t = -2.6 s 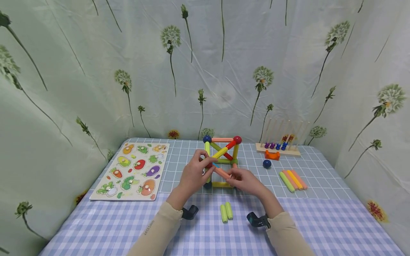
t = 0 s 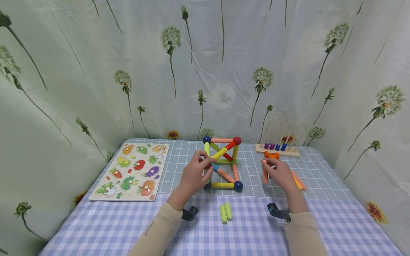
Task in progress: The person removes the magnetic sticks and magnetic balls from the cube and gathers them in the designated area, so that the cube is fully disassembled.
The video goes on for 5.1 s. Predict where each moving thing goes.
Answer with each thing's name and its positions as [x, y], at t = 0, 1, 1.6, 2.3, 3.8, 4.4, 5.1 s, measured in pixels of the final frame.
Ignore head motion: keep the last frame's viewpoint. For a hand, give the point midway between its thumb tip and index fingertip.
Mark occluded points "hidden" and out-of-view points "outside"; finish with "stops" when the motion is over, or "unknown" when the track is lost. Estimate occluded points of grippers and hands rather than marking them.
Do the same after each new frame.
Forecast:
long pink magnetic stick: [265, 173] hidden hidden [283, 185] stops
right hand: [261, 162] [275, 178] [271, 172] [242, 177] [228, 174] [219, 169] [217, 165]

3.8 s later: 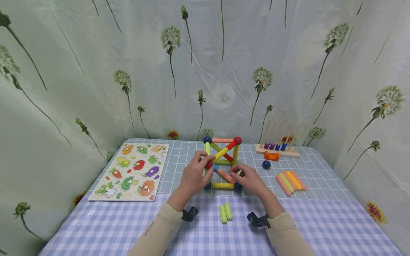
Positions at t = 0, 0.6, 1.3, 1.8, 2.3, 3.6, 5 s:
long yellow magnetic stick: [220, 154] [220, 154] [220, 154] [220, 154] [222, 154] [221, 155] [275, 183]
right hand: [228, 175] [219, 169] [217, 165] [216, 164] [218, 162] [213, 164] [269, 177]

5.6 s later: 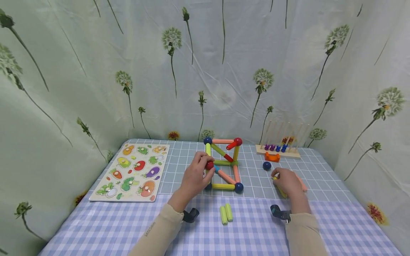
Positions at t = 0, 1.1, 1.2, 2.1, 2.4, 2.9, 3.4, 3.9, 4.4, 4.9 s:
short red magnetic stick: [231, 146] [231, 146] [231, 146] [231, 146] [233, 144] [238, 156] [243, 189] [240, 213] [234, 214] [234, 214]
right hand: [273, 181] [243, 151] [239, 149] [230, 147] [231, 148] [236, 157] [237, 182] [233, 206] [230, 203] [236, 194]

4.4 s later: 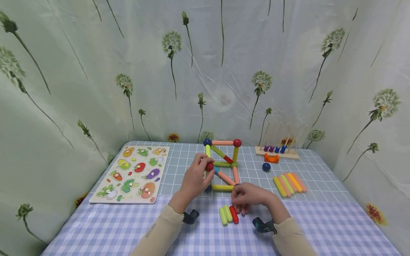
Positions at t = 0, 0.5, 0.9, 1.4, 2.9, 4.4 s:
red magnetic ball: [209, 166] [209, 166] [209, 166] [226, 167] [243, 161] [242, 165]
long lime green magnetic stick: hidden hidden hidden [212, 169] [227, 171] [268, 226]
long lime green magnetic stick: hidden [209, 180] [209, 180] [224, 179] [239, 174] [240, 177]
long lime green magnetic stick: [208, 151] [208, 151] [208, 151] [213, 158] [225, 163] [225, 166]
left hand: [212, 167] [208, 170] [208, 188] [221, 193] [206, 184] [215, 169]
right hand: [230, 204] [236, 195] [236, 193] [237, 181] [237, 183] [234, 169]

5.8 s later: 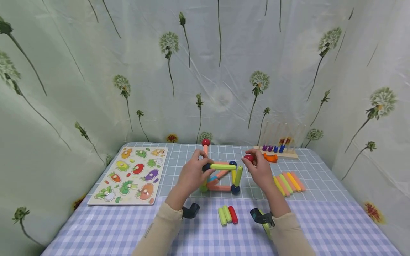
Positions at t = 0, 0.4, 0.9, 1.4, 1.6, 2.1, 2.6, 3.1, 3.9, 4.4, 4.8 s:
red magnetic ball: [250, 158] [259, 163] [275, 160] [270, 162] [275, 167] stops
long lime green magnetic stick: [267, 228] [267, 228] [267, 228] [267, 228] [267, 228] [262, 225] [263, 215] [265, 194] [272, 189] [275, 188] hidden
right hand: [243, 156] [256, 161] [272, 164] [273, 163] [267, 169] [256, 210] [257, 206] [257, 187] [266, 187] [264, 179] [239, 170]

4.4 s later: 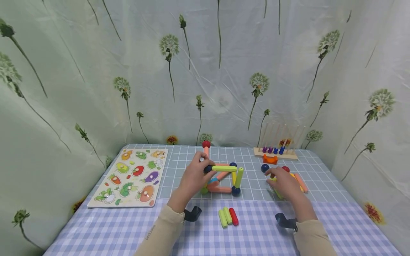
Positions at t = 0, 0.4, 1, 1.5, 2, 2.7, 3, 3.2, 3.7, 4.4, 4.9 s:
long lime green magnetic stick: [240, 178] [240, 177] [246, 178] [251, 181] [264, 185] [272, 190] stops
long lime green magnetic stick: [224, 169] [226, 168] [227, 168] [227, 168] [227, 168] [227, 168] [227, 168] [226, 168] [228, 170] [254, 170] [265, 181]
right hand: [264, 181] [240, 172] [245, 174] [251, 179] [259, 179] [264, 181] [254, 170] [243, 167] [233, 172] [250, 162] [259, 173]

